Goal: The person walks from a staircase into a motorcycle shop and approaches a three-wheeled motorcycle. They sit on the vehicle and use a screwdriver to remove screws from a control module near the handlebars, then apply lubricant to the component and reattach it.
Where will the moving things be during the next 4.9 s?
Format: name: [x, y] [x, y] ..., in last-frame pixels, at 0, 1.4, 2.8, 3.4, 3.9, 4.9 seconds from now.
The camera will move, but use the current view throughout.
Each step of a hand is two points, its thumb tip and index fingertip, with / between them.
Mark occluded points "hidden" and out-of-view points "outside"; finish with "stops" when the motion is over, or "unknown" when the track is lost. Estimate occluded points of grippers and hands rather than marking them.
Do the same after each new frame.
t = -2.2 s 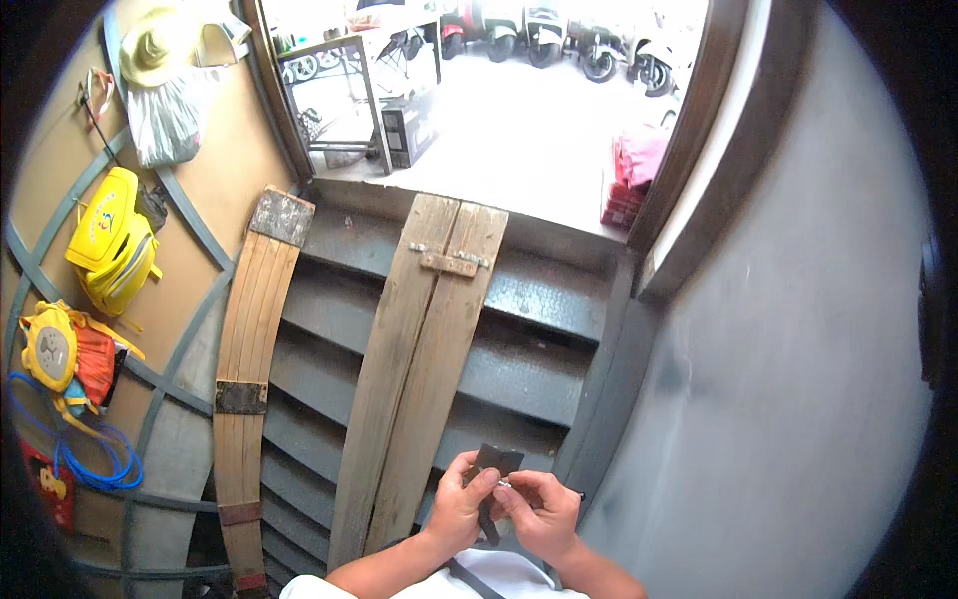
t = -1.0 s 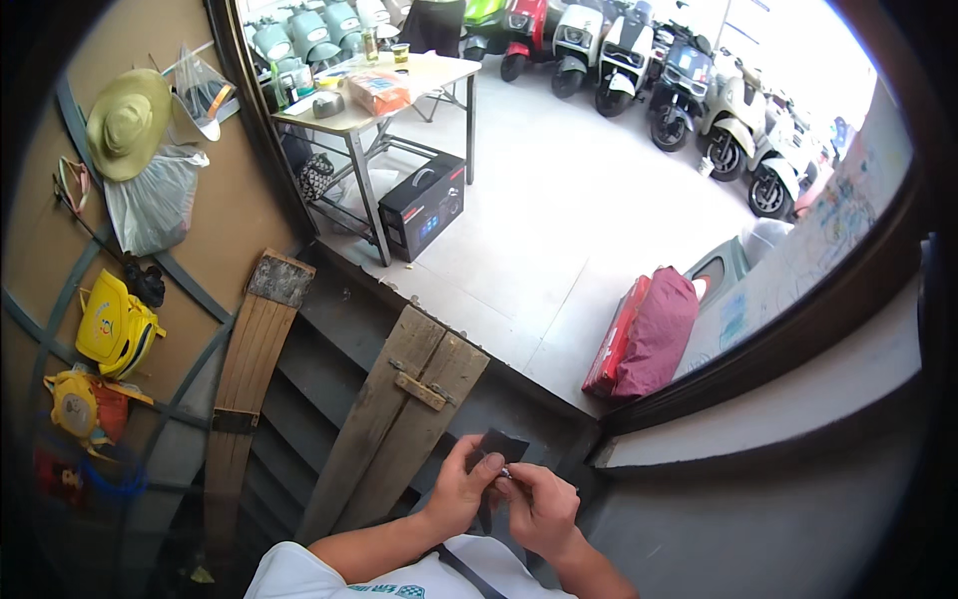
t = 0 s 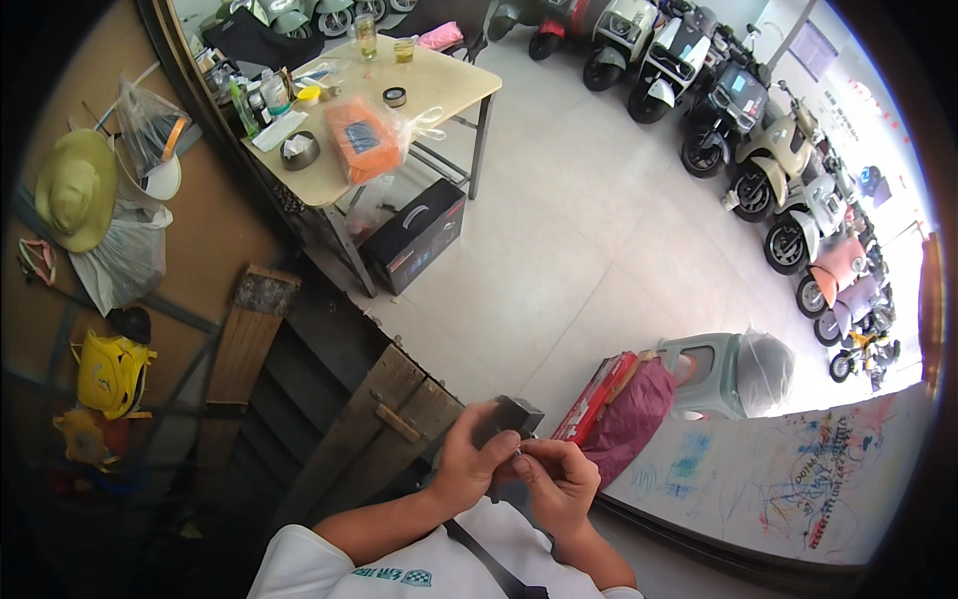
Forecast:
black brake master cylinder with lever: [507, 424] [717, 95] [851, 247] [870, 299] [881, 334] [890, 389]
small silver bolt with washers: [519, 448] [753, 130] hidden hidden hidden hidden
left hand: [514, 434]/[505, 408] [694, 70]/[720, 90] [856, 253]/[855, 259] [873, 302]/[872, 305] [884, 339]/[882, 343] [892, 393]/[890, 395]
right hand: [520, 458]/[522, 448] [752, 130]/[754, 131] [859, 253]/[862, 252] [875, 302]/[878, 301] [884, 340]/[885, 340] [891, 394]/[893, 394]

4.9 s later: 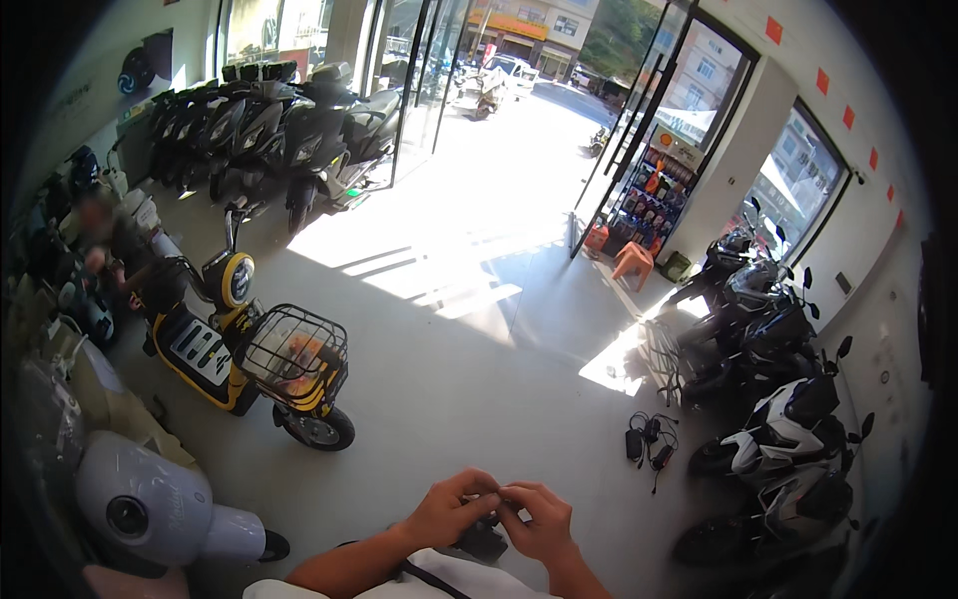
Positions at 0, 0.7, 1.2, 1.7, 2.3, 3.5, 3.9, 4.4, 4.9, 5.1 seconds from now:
black brake master cylinder with lever: [479, 539] [512, 263] [521, 182] [521, 148] [518, 121] [527, 98] stops
small silver bolt with washers: hidden hidden hidden hidden [520, 118] [529, 98] [533, 97] [528, 95] stops
left hand: [495, 498]/[497, 488] [513, 241]/[510, 244] [524, 173]/[523, 177] [521, 142]/[518, 145] [518, 118]/[518, 120] [528, 98]/[528, 99] [533, 97]/[533, 97] [528, 94]/[528, 94] stops
right hand: [500, 501]/[503, 492] [518, 239]/[518, 230] [524, 174]/[526, 168] [523, 140]/[523, 135] [521, 119]/[522, 116] [530, 100]/[529, 96] stops

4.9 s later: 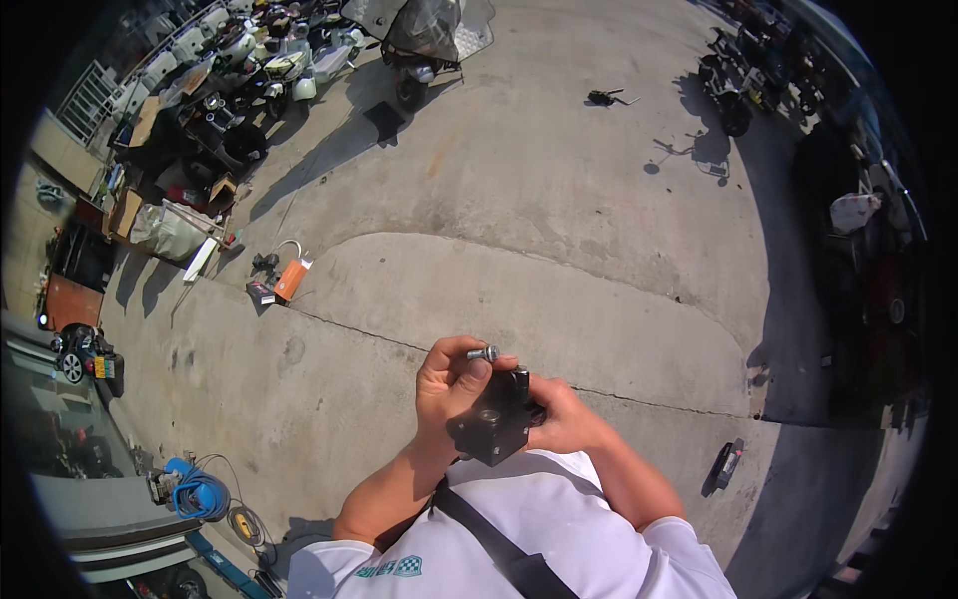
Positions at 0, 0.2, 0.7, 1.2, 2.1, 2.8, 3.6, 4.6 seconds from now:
black brake master cylinder with lever: [494, 419] [511, 289] [545, 93] [567, 18] outside outside outside outside
small silver bolt with washers: [482, 353] [497, 220] [511, 52] [517, 18] outside hidden hidden hidden
left hand: [483, 364]/[482, 346] [499, 228]/[494, 216] [510, 53]/[512, 52] [515, 18]/[516, 18] outside outside outside outside
right hand: [506, 439]/[498, 401] [525, 313]/[505, 295] [536, 103]/[534, 95] [563, 18]/[556, 25] outside outside outside outside

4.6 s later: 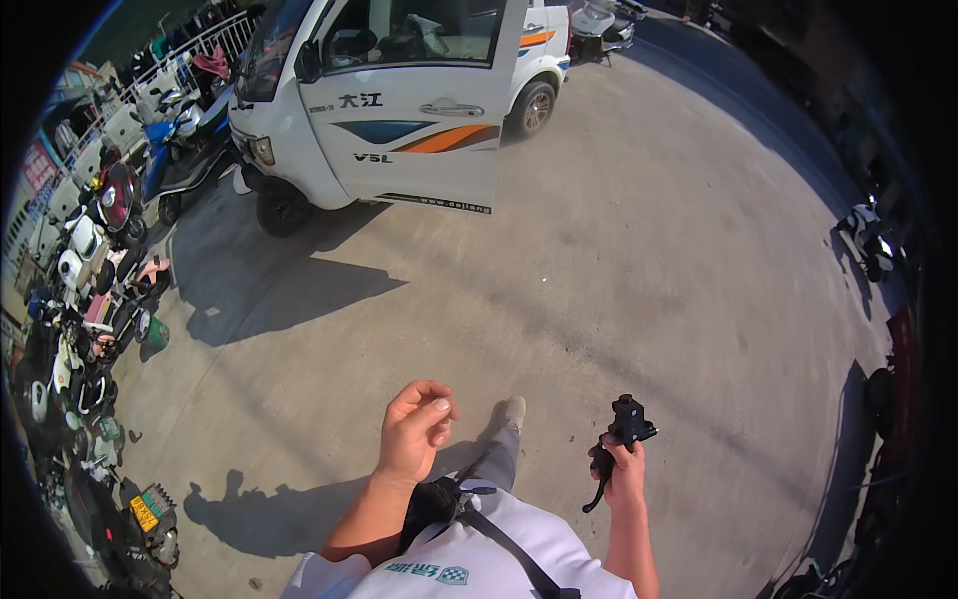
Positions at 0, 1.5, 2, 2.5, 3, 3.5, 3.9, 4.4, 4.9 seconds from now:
black brake master cylinder with lever: [627, 424] [551, 81] [499, 61] [446, 77] [396, 62] [355, 53] [318, 39] [308, 39] [305, 48]
left hand: [443, 402]/[445, 391] [530, 72]/[526, 73] [506, 57]/[497, 67] [463, 74]/[448, 86] [408, 59]/[401, 72] [365, 50]/[357, 67] [325, 38]/[315, 49] [317, 38]/[310, 50] [313, 45]/[303, 57]
right hand: [606, 439]/[610, 434] [552, 83]/[550, 86] [510, 60]/[496, 64] [464, 67]/[445, 74] [397, 55]/[385, 59] [378, 69]/[384, 71] [386, 86]/[389, 82] stops

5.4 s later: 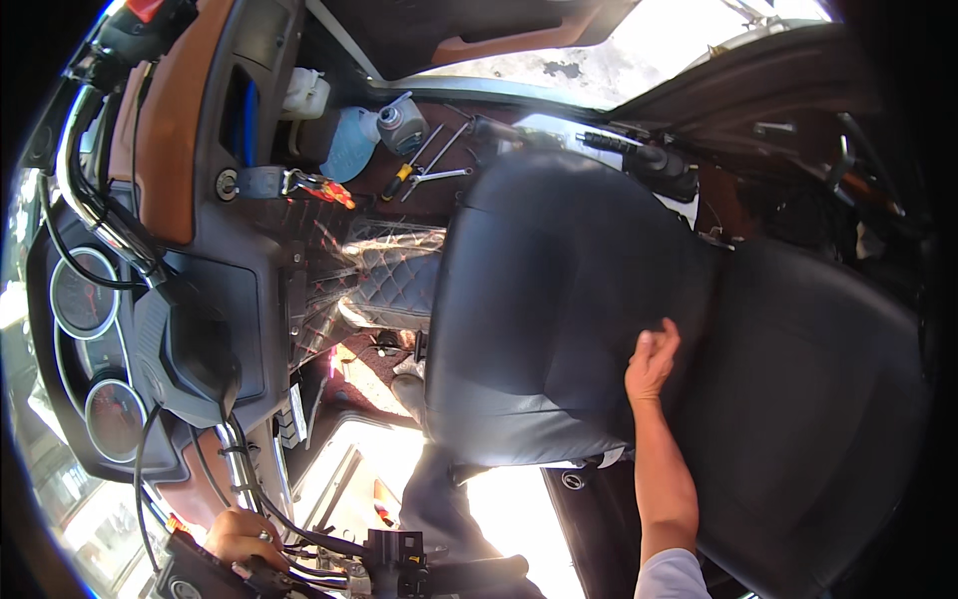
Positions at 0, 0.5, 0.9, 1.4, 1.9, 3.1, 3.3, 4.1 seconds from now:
black brake master cylinder with lever: [195, 577] [236, 580] [278, 579] [279, 546] outside [494, 317] [486, 291] [463, 307]
left hand: [278, 578]/[290, 560] [311, 572]/[317, 561] [308, 559]/[319, 561] [370, 579]/[275, 508] outside [557, 333]/[488, 306] [489, 339]/[453, 314] [495, 351]/[452, 284]
right hand: [642, 334]/[662, 321] [663, 175]/[681, 159] [661, 178]/[676, 164] [662, 172]/[679, 158] [641, 148]/[660, 136] [548, 320]/[502, 263] [536, 291]/[506, 242] [522, 314]/[501, 268]

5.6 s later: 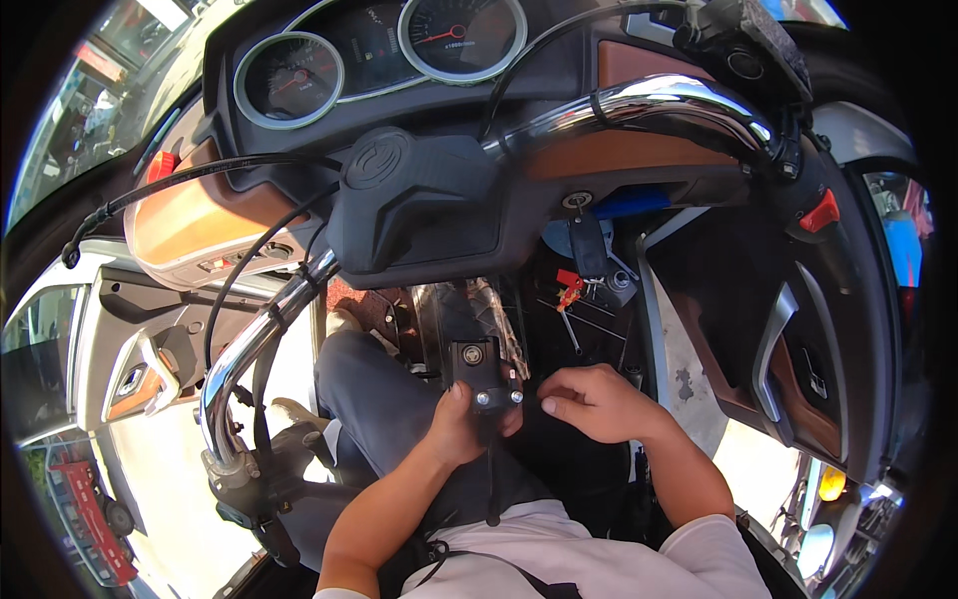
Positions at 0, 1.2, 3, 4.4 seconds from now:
black brake master cylinder with lever: [481, 374] [497, 379] [516, 338] [514, 347]
yellow and black screwdriver: hidden hidden [656, 339] [681, 410]
left hand: [442, 383]/[514, 373] [520, 405]/[517, 362] [532, 359]/[501, 339] [529, 371]/[496, 351]
right hand: [547, 406]/[542, 396] [533, 317]/[540, 305] [647, 344]/[653, 325] [701, 445]/[715, 404]

